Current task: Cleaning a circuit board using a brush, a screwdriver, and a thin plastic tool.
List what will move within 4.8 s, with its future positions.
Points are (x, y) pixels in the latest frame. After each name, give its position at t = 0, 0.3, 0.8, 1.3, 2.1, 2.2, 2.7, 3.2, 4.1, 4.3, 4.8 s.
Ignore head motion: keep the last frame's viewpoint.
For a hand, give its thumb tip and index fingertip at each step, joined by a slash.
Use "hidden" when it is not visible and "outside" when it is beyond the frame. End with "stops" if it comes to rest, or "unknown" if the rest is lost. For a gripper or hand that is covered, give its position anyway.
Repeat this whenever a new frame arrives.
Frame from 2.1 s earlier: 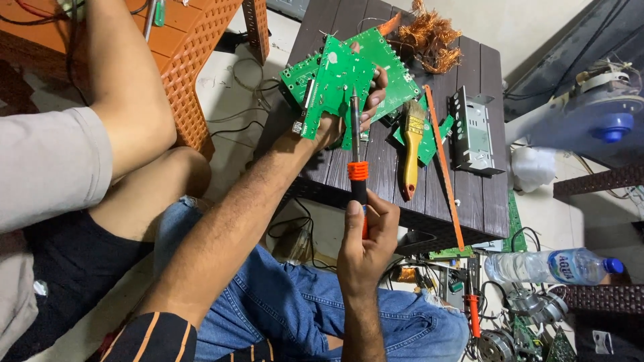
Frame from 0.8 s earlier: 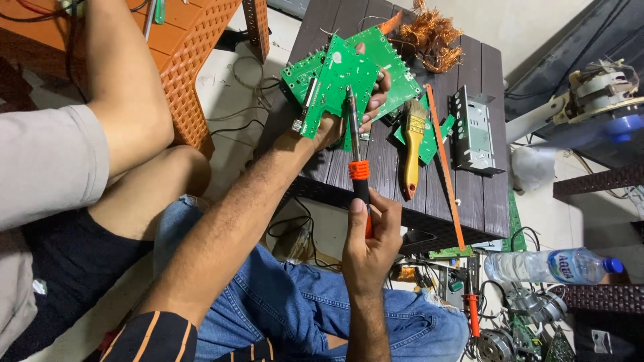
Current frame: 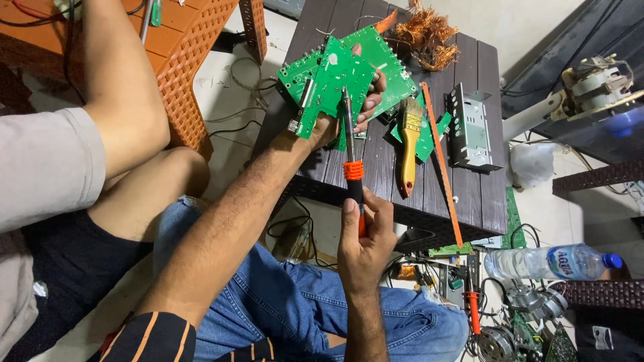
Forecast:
orange and black soldering iron: (353, 170) (352, 170) (353, 174) (355, 168) (354, 170) (352, 174) (408, 258) (373, 262) (346, 209) (345, 209) (348, 214)
left hand: (350, 49)/(381, 86) (352, 48)/(378, 86) (350, 45)/(379, 84) (355, 46)/(382, 85) (355, 46)/(382, 85) (352, 48)/(380, 85) (351, 46)/(382, 82) (348, 50)/(383, 70) (345, 34)/(380, 72) (344, 34)/(380, 73) (340, 32)/(376, 72)
right hand: (349, 205)/(356, 195) (347, 207)/(355, 197) (351, 211)/(356, 198) (352, 205)/(359, 194) (351, 206)/(358, 198) (349, 208)/(355, 198) (385, 286)/(384, 260) (380, 282)/(378, 277) (350, 224)/(358, 213) (349, 227)/(356, 215) (348, 225)/(354, 221)

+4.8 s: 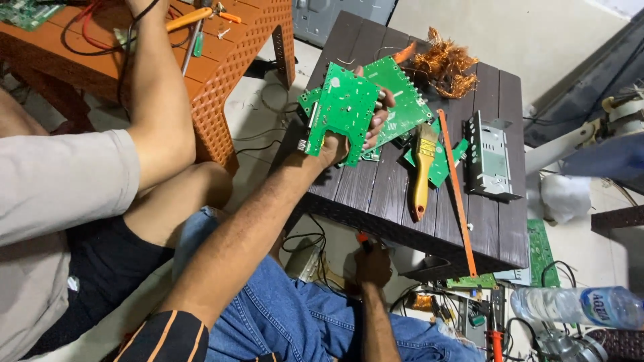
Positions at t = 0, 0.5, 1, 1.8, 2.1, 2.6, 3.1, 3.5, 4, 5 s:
small notched green circuit board: (344, 109) (344, 109) (347, 112) (343, 110) (345, 109) (343, 109) (339, 108) (341, 118) (346, 115) (368, 117)
long thin orange blade: (457, 192) (457, 192) (457, 192) (457, 192) (457, 192) (457, 192) (457, 192) (457, 192) (457, 192) (491, 182)
left hand: (356, 67)/(389, 104) (357, 69)/(389, 102) (360, 73)/(393, 108) (353, 69)/(385, 104) (354, 69)/(386, 102) (354, 69)/(384, 102) (347, 75)/(386, 102) (358, 110)/(385, 100) (364, 111)/(388, 94) (355, 79)/(389, 76)
right hand: (362, 249)/(369, 246) (367, 246)/(380, 247) (371, 243)/(378, 249) (381, 249)/(381, 247) (380, 250)/(381, 251) (379, 246)/(381, 249) (374, 247)/(383, 251) (326, 255)/(326, 272) (324, 281)/(324, 276) (480, 224)/(482, 227)

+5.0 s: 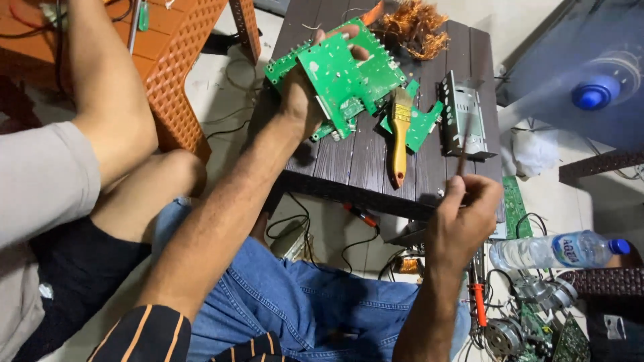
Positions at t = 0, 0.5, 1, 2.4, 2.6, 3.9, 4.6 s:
small notched green circuit board: (337, 78) (327, 84) (336, 94) (332, 95) stops
long thin orange blade: (467, 136) (334, 99) (340, 77) (339, 72) (340, 74) stops
left hand: (319, 37)/(356, 31) (312, 40)/(350, 38) (332, 49)/(366, 52) (289, 30)/(364, 46) stops
right hand: (458, 180)/(461, 182) (349, 182)/(353, 149) (349, 165)/(354, 130) (347, 159)/(350, 118) (345, 163)/(350, 122) (347, 163)/(352, 125) (344, 171)/(350, 130)

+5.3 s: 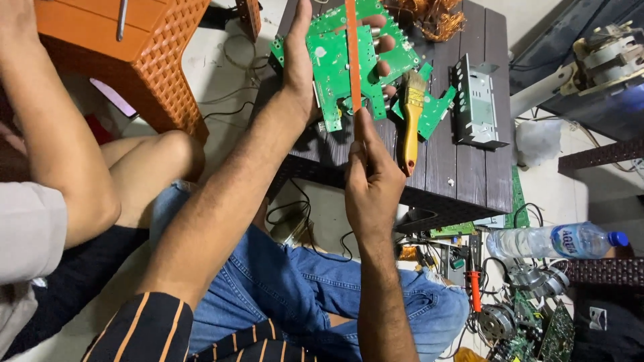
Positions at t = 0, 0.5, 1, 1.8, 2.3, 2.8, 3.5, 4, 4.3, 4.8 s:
left hand: outside/(381, 20) (308, 1)/(387, 35) (306, 2)/(385, 26) (308, 5)/(385, 42) (313, 0)/(389, 39) (309, 5)/(384, 39) (305, 3)/(381, 38) (295, 3)/(371, 36) (297, 6)/(372, 37) (315, 6)/(385, 38)
right hand: (357, 154)/(365, 113) (358, 154)/(365, 110) (360, 160)/(366, 122) (357, 156)/(363, 115) (357, 145)/(364, 104) (354, 142)/(360, 95) (350, 147)/(356, 107) (347, 150)/(354, 107) stops

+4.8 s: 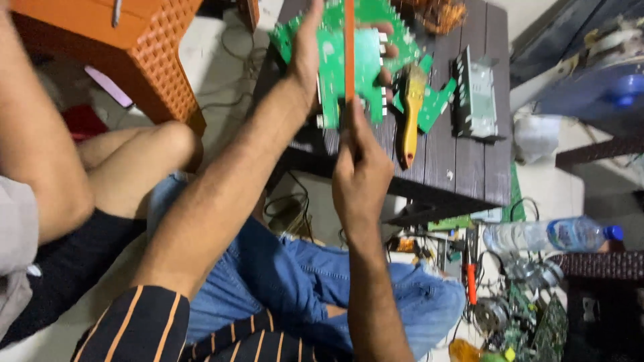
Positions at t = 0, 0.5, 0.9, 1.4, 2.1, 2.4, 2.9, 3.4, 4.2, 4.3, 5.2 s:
left hand: outside/(390, 28) outside/(391, 28) outside/(392, 27) (323, 3)/(390, 28) outside/(378, 18) outside/(380, 20) outside/(382, 22) outside/(384, 29) outside/(385, 22) outside/(388, 33) outside/(385, 20)
right hand: (346, 141)/(357, 99) (359, 134)/(368, 84) (359, 131)/(367, 85) (358, 130)/(366, 83) (348, 153)/(358, 109) (355, 145)/(363, 96) (352, 147)/(361, 102) (353, 145)/(362, 96) (351, 155)/(360, 109) (355, 140)/(363, 93) (350, 156)/(359, 110)

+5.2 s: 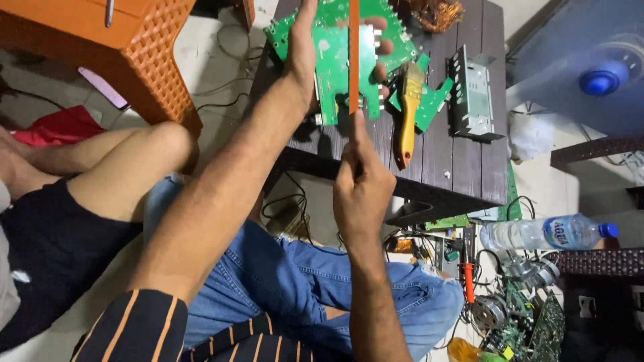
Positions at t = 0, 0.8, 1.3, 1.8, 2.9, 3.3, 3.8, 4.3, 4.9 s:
small notched green circuit board: (345, 67) (350, 76) (351, 76) (349, 76) (350, 77) (351, 76) (347, 75) (347, 75) (346, 81)
left hand: outside/(385, 22) (322, 1)/(394, 35) (327, 9)/(393, 33) (331, 14)/(383, 34) (327, 10)/(390, 34) (329, 13)/(388, 33) (325, 11)/(382, 31) (319, 10)/(380, 32) (316, 11)/(381, 38)
right hand: (351, 158)/(359, 112) (357, 131)/(364, 88) (360, 130)/(367, 87) (355, 127)/(363, 84) (362, 132)/(371, 90) (357, 129)/(368, 86) (351, 137)/(362, 95) (352, 136)/(360, 96) (349, 132)/(359, 95)

